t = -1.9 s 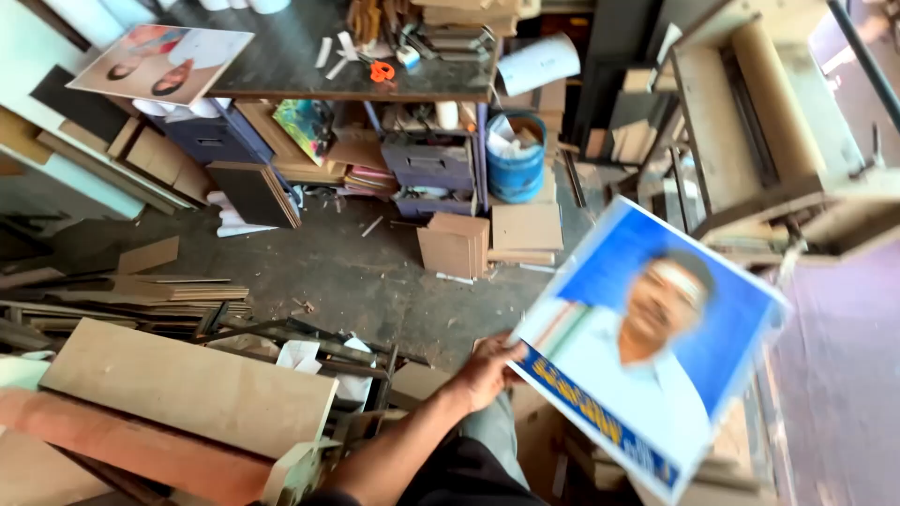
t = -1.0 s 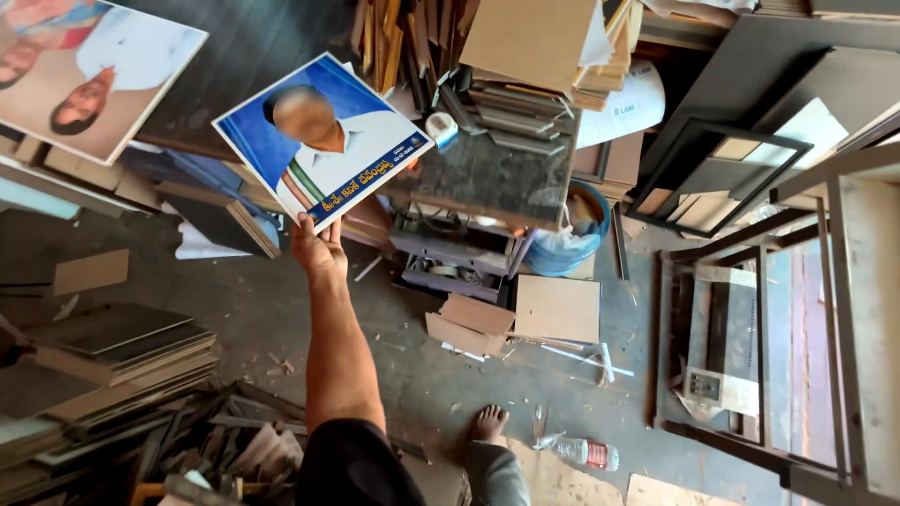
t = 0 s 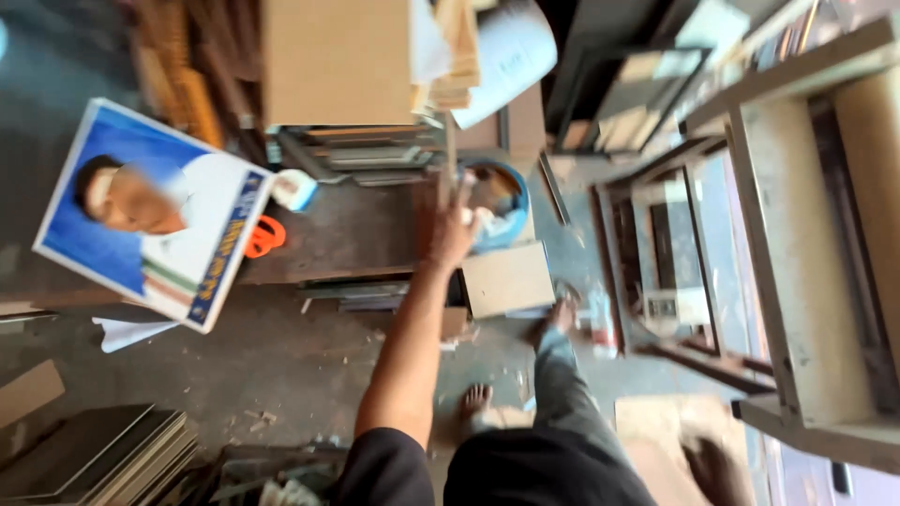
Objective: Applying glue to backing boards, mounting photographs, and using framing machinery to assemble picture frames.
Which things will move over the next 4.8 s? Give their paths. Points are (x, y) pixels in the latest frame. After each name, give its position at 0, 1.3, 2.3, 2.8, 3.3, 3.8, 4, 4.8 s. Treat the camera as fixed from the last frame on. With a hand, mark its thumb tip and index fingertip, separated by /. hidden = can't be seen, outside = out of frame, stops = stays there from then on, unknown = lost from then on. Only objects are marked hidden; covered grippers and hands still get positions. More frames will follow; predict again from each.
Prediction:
white backing paper sheet: (503, 59) (513, 29) (539, 239) (385, 346) (341, 377) (193, 361) (203, 316) hidden
left hand: (484, 212)/(464, 172) (458, 211)/(456, 186) (474, 215)/(465, 194) (385, 337)/(400, 327) (339, 410)/(339, 397) (201, 404)/(204, 398) (230, 327)/(233, 322) (319, 311)/(305, 316)
right hand: (683, 427)/(688, 416) (543, 29)/(547, 36) (535, 330)/(527, 324) (380, 445)/(369, 438) (300, 477)/(295, 472) (324, 289)/(296, 250) (317, 291)/(292, 250) (321, 288)/(302, 248)

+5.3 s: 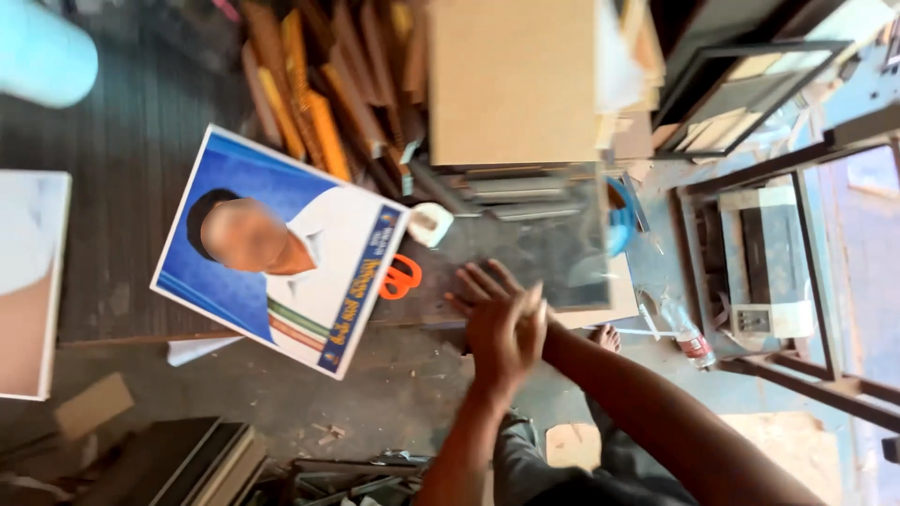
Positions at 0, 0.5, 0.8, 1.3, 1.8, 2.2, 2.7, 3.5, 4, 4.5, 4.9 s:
small dark picture frame: (604, 121) (604, 121) (600, 114) (726, 74) outside hidden hidden hidden hidden hidden hidden
brown backing board: (650, 93) (650, 93) (650, 93) (650, 93) (650, 93) (650, 93) (632, 89) (731, 42) outside outside outside
left hand: (542, 298)/(538, 281) (651, 237)/(642, 204) (644, 231)/(635, 208) (639, 231)/(635, 202) (623, 237)/(623, 208) (631, 238)/(628, 205) (634, 234)/(631, 204) (647, 230)/(644, 203) (733, 284)/(754, 260) (694, 420)/(708, 406) outside
right hand: (530, 290)/(520, 259) (641, 316)/(641, 305) (606, 177)/(619, 180) (720, 140)/(707, 155) outside (773, 7)/(765, 16) (623, 139)/(648, 132) (672, 118)/(682, 124) (876, 477)/(895, 487) outside outside

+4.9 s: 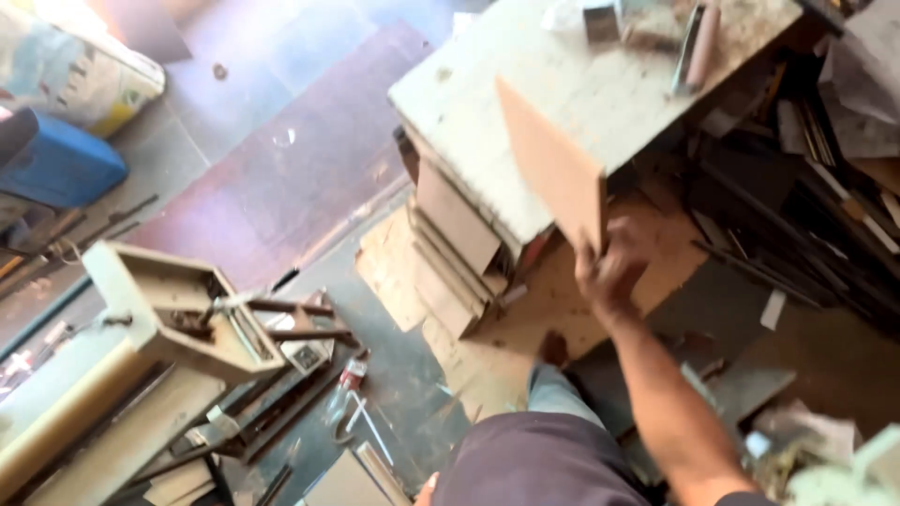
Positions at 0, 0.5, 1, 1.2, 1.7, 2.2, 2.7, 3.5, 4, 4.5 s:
brown backing board: (553, 162) (566, 105) (518, 96) (525, 75) (535, 66) (524, 59) stops
brown backing board: hidden hidden (529, 106) (533, 85) hidden hidden hidden hidden hidden hidden
dark flat glue scraper: (600, 25) (600, 25) (600, 25) (600, 25) (600, 25) (600, 25) (565, 24) outside (598, 19) outside
clear plastic sheet with white glue: (577, 17) (577, 17) (577, 17) (577, 17) (577, 17) (577, 17) (554, 24) (568, 9) (567, 11) (576, 2)
left hand: (432, 468)/(423, 455) (460, 300)/(457, 292) (501, 178)/(483, 176) (511, 166)/(490, 169) (515, 142)/(495, 147) (572, 16)/(549, 35) (538, 36)/(525, 43) (534, 17)/(529, 12) (532, 19)/(530, 16) (514, 37)/(500, 26)
right hand: (580, 225)/(599, 241) (585, 188)/(588, 183) (597, 152)/(607, 175) (598, 148)/(603, 117) (614, 91)/(610, 73) (632, 38)/(622, 8) (585, 28)/outside outside outside outside

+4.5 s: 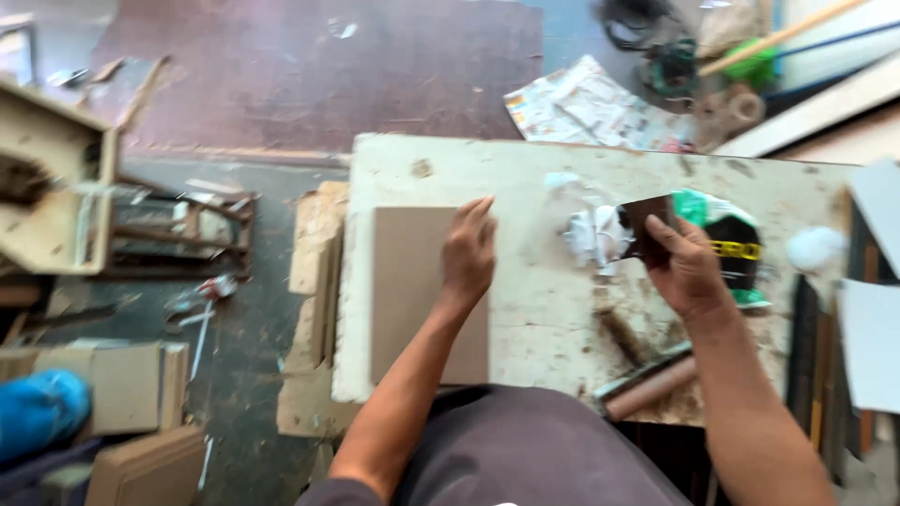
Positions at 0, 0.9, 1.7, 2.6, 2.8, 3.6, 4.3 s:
dark flat glue scraper: (647, 228) (533, 296) (530, 334) (490, 238) (429, 272) (400, 291) (409, 242)
left hand: (486, 226)/(486, 202) (430, 365)/(395, 315) (425, 373)/(403, 339) (346, 352)/(387, 324) (353, 349)/(397, 322) (367, 343)/(412, 325) (351, 342)/(407, 321)
right hand: (651, 222)/(641, 210) (536, 304)/(528, 298) (539, 335)/(527, 331) (472, 251)/(486, 252) (419, 294)/(404, 278) (389, 318)/(366, 309) (406, 266)/(387, 258)

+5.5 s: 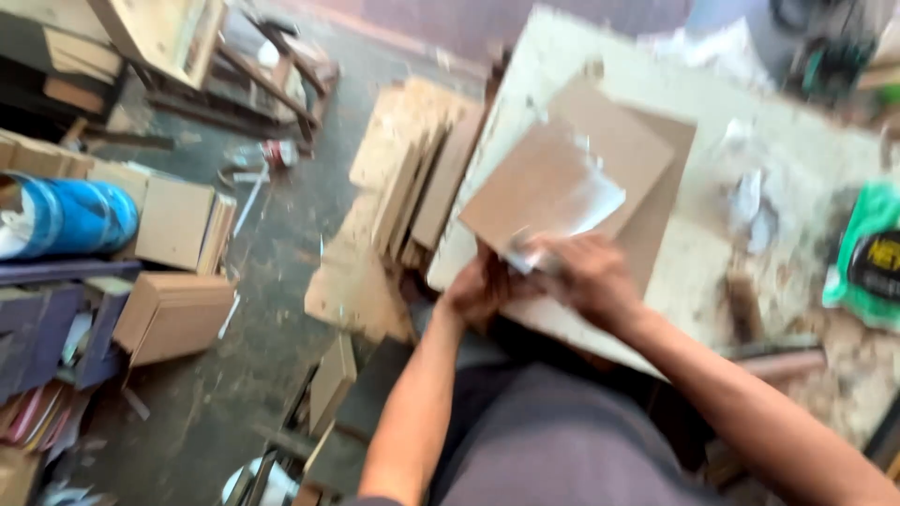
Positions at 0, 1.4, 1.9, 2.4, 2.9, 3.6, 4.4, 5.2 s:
brown backing board: (567, 186) (567, 177) (566, 155) (565, 176) (566, 177) (557, 212) (567, 181) (570, 174)
dark flat glue scraper: (532, 256) (617, 185) (536, 285) (610, 205) (692, 119) (616, 305) (567, 135) (509, 169)
left hand: (478, 238)/(528, 238) (477, 230)/(527, 223) (477, 226)/(515, 227) (479, 233)/(525, 229) (478, 229)/(524, 224) (530, 230)/(563, 232) (464, 231)/(516, 212) (466, 232)/(520, 213)
right hand: (568, 256)/(544, 238) (624, 213)/(608, 188) (563, 273)/(542, 256) (603, 243)/(586, 232) (696, 126)/(684, 124) (645, 298)/(623, 281) (568, 142)/(560, 123) (526, 208)/(509, 199)

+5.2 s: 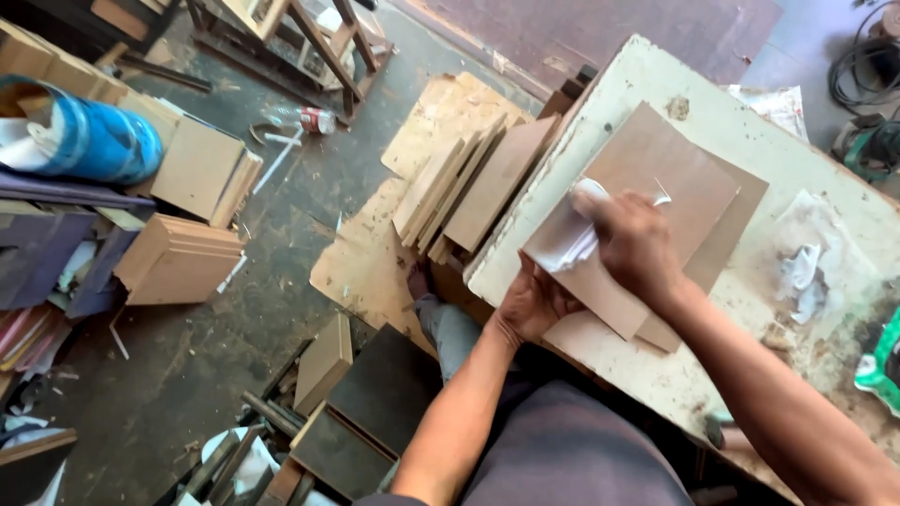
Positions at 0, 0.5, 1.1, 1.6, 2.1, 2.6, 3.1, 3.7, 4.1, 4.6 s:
brown backing board: (633, 218) (633, 214) (634, 212) (626, 224) (625, 228) (635, 220) (654, 223) (642, 222) (650, 225) (640, 225)
dark flat glue scraper: (584, 201) (549, 271) (665, 210) (621, 293) (608, 359) (691, 246) (671, 323) (664, 347) (783, 230) (724, 152)
left hand: (520, 252)/(576, 245) (523, 255)/(578, 257) (529, 253)/(582, 246) (532, 257)/(580, 252) (529, 263)/(578, 257) (539, 267)/(589, 259) (560, 274)/(602, 266) (541, 261)/(586, 263) (558, 266)/(598, 259) (530, 250)/(598, 256)
right hand: (592, 242)/(577, 230) (575, 260)/(550, 243) (646, 251)/(649, 227) (645, 299)/(625, 277) (641, 335)/(618, 323) (683, 278)/(679, 255) (679, 338)/(668, 309) (662, 360)/(653, 340) (808, 241)/(792, 225) (720, 157)/(725, 147)

